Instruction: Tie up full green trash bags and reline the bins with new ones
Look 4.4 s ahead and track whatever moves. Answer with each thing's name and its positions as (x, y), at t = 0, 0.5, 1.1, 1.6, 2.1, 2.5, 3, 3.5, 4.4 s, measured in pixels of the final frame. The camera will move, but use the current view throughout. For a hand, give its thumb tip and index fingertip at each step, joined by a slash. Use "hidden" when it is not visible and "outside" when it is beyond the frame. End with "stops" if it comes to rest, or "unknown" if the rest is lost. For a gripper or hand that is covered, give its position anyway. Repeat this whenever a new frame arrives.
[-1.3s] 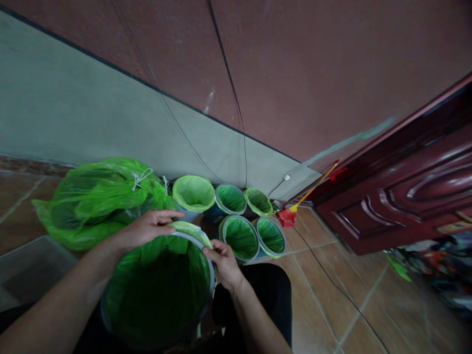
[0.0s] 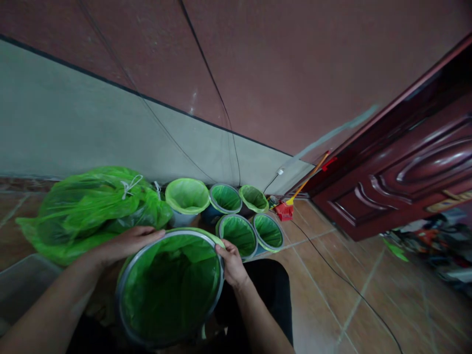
gray-rimmed trash bin with green liner: (170, 287) (155, 298) (161, 301) (157, 307) (166, 299) (160, 301) (158, 307) (164, 297) (156, 296)
left hand: (167, 233)/(165, 241) (167, 233)/(164, 237) (180, 241)/(176, 243) (179, 247)/(187, 238) (176, 251)/(177, 246) (175, 241)/(175, 247) (171, 232)/(175, 221) (163, 241)/(157, 248) (175, 242)/(175, 246)
right hand: (217, 248)/(215, 245) (208, 254)/(207, 251) (202, 242)/(205, 232) (183, 267)/(187, 244) (191, 264)/(193, 249) (199, 261)/(201, 251) (208, 259)/(208, 251) (211, 256)/(212, 246) (193, 255)/(198, 229)

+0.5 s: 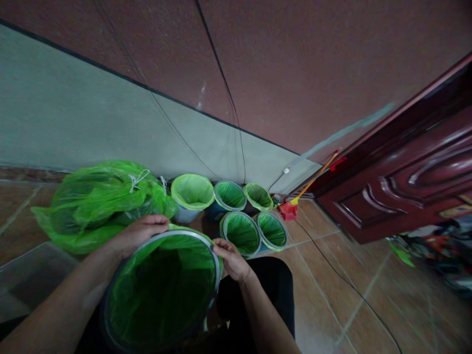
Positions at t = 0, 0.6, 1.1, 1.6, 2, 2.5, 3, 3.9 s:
gray-rimmed trash bin with green liner: (162, 289) (167, 293) (164, 298) (172, 291) (167, 293) (165, 298) (171, 289) (163, 287)
left hand: (174, 227)/(171, 231) (187, 236)/(183, 238) (185, 241)/(193, 232) (182, 245)/(183, 240) (181, 236)/(181, 241) (178, 226)/(182, 216) (170, 235)/(164, 242) (182, 236)/(181, 240)
right hand: (214, 249)/(212, 247) (208, 237)/(211, 228) (189, 261)/(193, 239) (196, 259)/(199, 244) (205, 255)/(207, 246) (213, 254)/(214, 246) (217, 252)/(217, 242) (199, 249)/(204, 225)

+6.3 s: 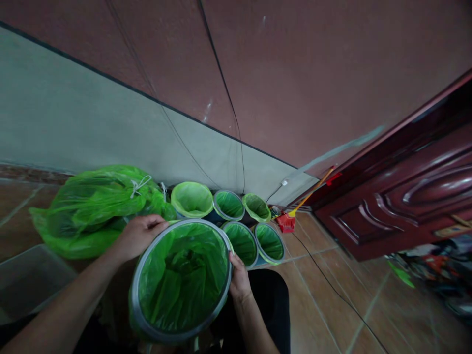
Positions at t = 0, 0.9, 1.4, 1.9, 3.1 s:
gray-rimmed trash bin with green liner: (182, 279) (185, 267) (173, 281) (169, 285) (165, 297)
left hand: (170, 225)/(166, 233) (169, 215)/(168, 229) (176, 232)/(179, 226) (179, 237)/(180, 231) (177, 240)/(172, 248)
right hand: (229, 253)/(225, 251) (229, 253)/(223, 250) (223, 252)/(219, 256) (228, 238)/(218, 243) (206, 247)/(205, 249)

